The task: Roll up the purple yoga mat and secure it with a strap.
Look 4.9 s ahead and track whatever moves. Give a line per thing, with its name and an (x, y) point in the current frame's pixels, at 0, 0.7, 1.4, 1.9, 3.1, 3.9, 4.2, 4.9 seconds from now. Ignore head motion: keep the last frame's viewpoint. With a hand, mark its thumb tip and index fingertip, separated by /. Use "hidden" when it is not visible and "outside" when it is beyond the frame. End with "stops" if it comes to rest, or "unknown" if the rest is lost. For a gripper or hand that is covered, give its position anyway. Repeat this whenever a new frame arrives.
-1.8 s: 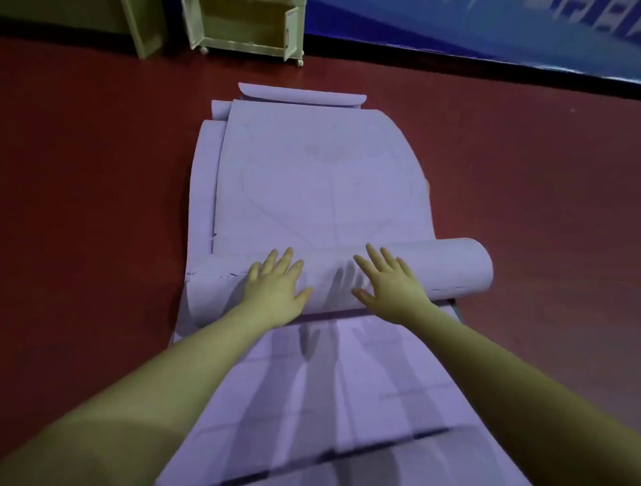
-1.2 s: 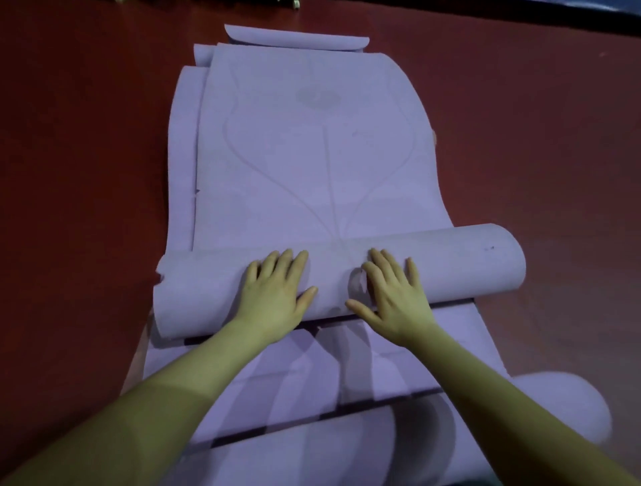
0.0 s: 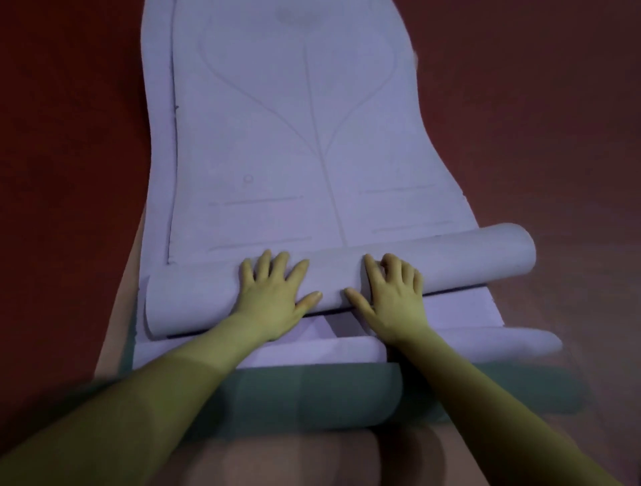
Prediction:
purple yoga mat: (325, 225) (344, 272) (342, 278) (293, 289) (295, 322) (294, 306) (295, 302) (294, 288)
left hand: (317, 290)/(302, 259) (314, 375)/(301, 345) (326, 362)/(320, 335) (241, 390)/(240, 358) (244, 425)/(246, 398) (250, 400)/(243, 362) (252, 385)/(241, 343) (254, 350)/(246, 325)
right hand: (349, 286)/(371, 264) (390, 362)/(397, 339) (392, 364)/(399, 334) (327, 386)/(337, 356) (363, 406)/(358, 387) (346, 377)/(348, 352) (344, 380)/(351, 350) (337, 351)/(346, 321)

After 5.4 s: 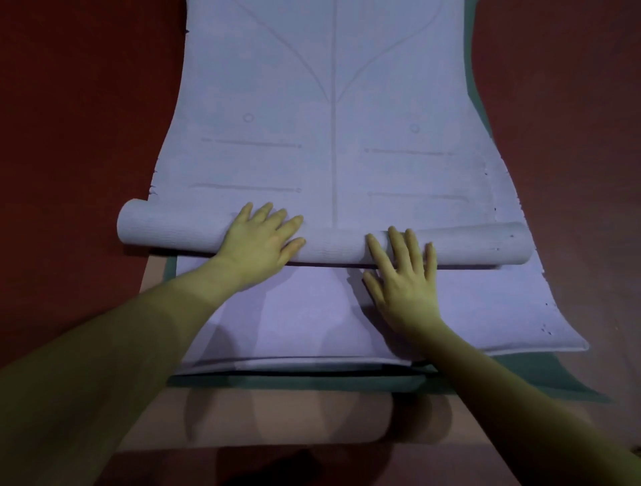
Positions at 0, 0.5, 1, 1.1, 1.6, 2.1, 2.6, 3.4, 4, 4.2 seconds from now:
purple yoga mat: (333, 200) (332, 181) (332, 166) (332, 162) (331, 158) (333, 160) (328, 222) (327, 218) (328, 194) (328, 185)
left hand: (293, 244)/(282, 231) (312, 235)/(298, 218) (305, 217)/(299, 195) (314, 216)/(303, 190) (308, 212)/(307, 177) (309, 210)/(314, 175) (305, 287)/(310, 252) (302, 267)/(305, 236) (307, 237)/(303, 212) (314, 211)/(309, 186)
right hand: (368, 269)/(374, 237) (363, 231)/(370, 210) (349, 208)/(358, 189) (351, 197)/(357, 176) (347, 219)/(362, 184) (355, 208)/(369, 188) (355, 285)/(367, 252) (357, 251)/(353, 235) (355, 224)/(357, 201) (360, 239)/(362, 205)

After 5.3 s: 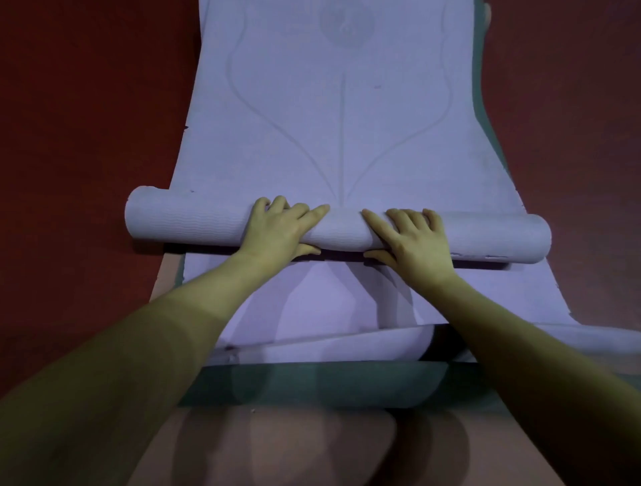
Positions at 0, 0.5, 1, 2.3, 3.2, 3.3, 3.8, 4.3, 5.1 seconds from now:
purple yoga mat: (340, 200) (340, 253) (336, 261) (339, 196) (343, 229) (343, 244) (342, 266) (339, 244) (337, 198)
left hand: (313, 258)/(314, 208) (323, 315)/(323, 265) (316, 319)/(317, 264) (322, 244)/(314, 198) (323, 297)/(327, 234) (323, 311)/(327, 248) (325, 334)/(321, 266) (313, 280)/(309, 244) (322, 249)/(317, 183)
right hand: (365, 246)/(372, 208) (369, 311)/(377, 269) (365, 316)/(370, 277) (362, 267)/(379, 206) (370, 293)/(384, 242) (369, 307)/(384, 255) (377, 323)/(379, 287) (376, 275)/(375, 244) (364, 254)/(376, 209)

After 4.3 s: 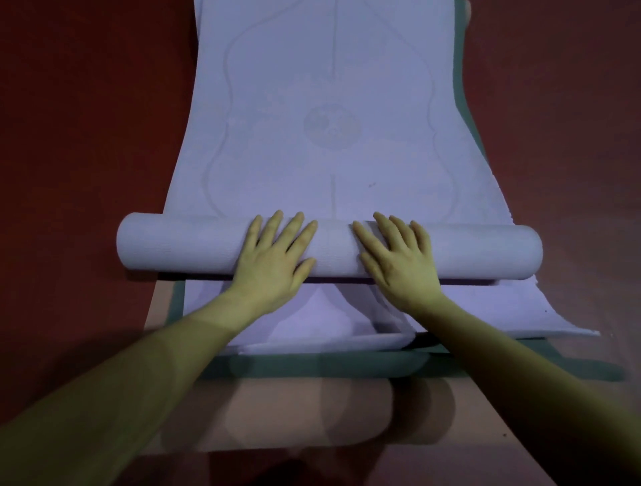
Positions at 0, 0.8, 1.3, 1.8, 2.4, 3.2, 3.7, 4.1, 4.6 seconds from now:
purple yoga mat: (332, 220) (329, 180) (331, 172) (331, 214) (330, 210) (328, 180) (325, 162) (330, 162) (330, 203)
left hand: (308, 252)/(305, 221) (316, 226)/(310, 167) (309, 220)/(316, 161) (306, 284)/(313, 219) (311, 275)/(312, 222) (316, 224)/(308, 196) (310, 225)/(309, 154) (306, 217)/(310, 158) (299, 284)/(302, 220)
right hand: (365, 247)/(363, 220) (354, 231)/(364, 189) (361, 233)/(361, 175) (365, 277)/(368, 223) (357, 268)/(358, 233) (353, 209)/(359, 186) (356, 234)/(359, 162) (357, 230)/(363, 173) (357, 287)/(368, 223)

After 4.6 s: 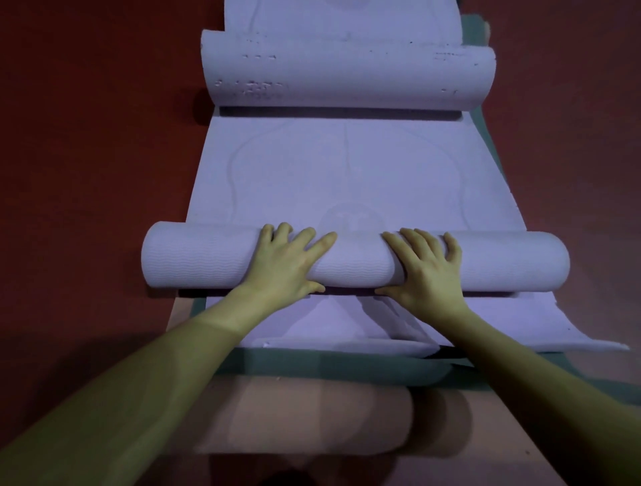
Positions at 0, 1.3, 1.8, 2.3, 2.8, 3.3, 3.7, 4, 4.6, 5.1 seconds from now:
purple yoga mat: (353, 215) (348, 195) (346, 175) (348, 198) (349, 237) (349, 215) (346, 197) (347, 182) (348, 199) (349, 247)
left hand: (318, 294)/(325, 231) (321, 226)/(310, 202) (314, 237)/(316, 159) (308, 271)/(312, 205) (306, 319)/(310, 248) (320, 247)/(312, 214) (323, 233)/(316, 202) (322, 235)/(324, 163) (314, 262)/(324, 192) (312, 318)/(324, 240)
right hand: (376, 299)/(389, 237) (364, 271)/(372, 218) (362, 242)/(363, 167) (369, 275)/(370, 209) (366, 316)/(366, 248) (360, 229)/(365, 206) (363, 242)/(370, 204) (360, 239)/(368, 166) (375, 268)/(378, 200) (377, 323)/(379, 250)

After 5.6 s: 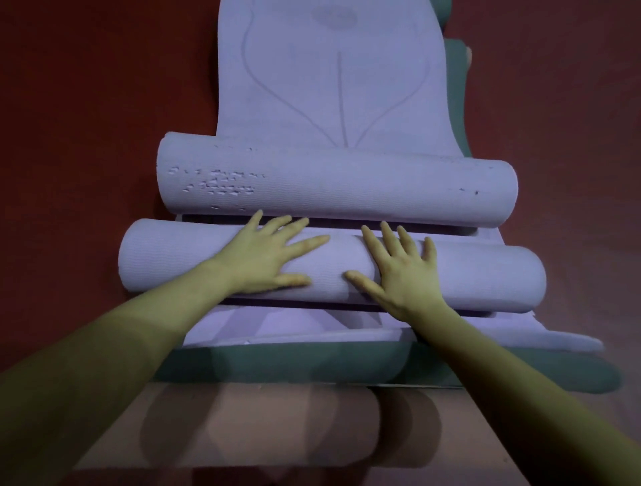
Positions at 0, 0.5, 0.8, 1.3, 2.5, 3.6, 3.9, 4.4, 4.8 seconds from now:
purple yoga mat: (335, 243) (336, 219) (335, 206) (336, 194) (338, 236) (334, 221) (337, 213) (336, 202) (340, 200)
left hand: (312, 277)/(324, 228) (311, 195)/(298, 169) (312, 195)/(300, 166) (322, 194)/(312, 160) (311, 289)/(313, 229) (322, 220)/(313, 198) (326, 207)/(313, 179) (313, 204)/(312, 184) (305, 246)/(318, 171)
right hand: (348, 267)/(365, 233) (345, 235)/(364, 211) (347, 195)/(361, 173) (340, 207)/(354, 183) (358, 295)/(362, 230) (351, 200)/(367, 169) (356, 186)/(368, 158) (337, 225)/(349, 183) (351, 260)/(353, 188)

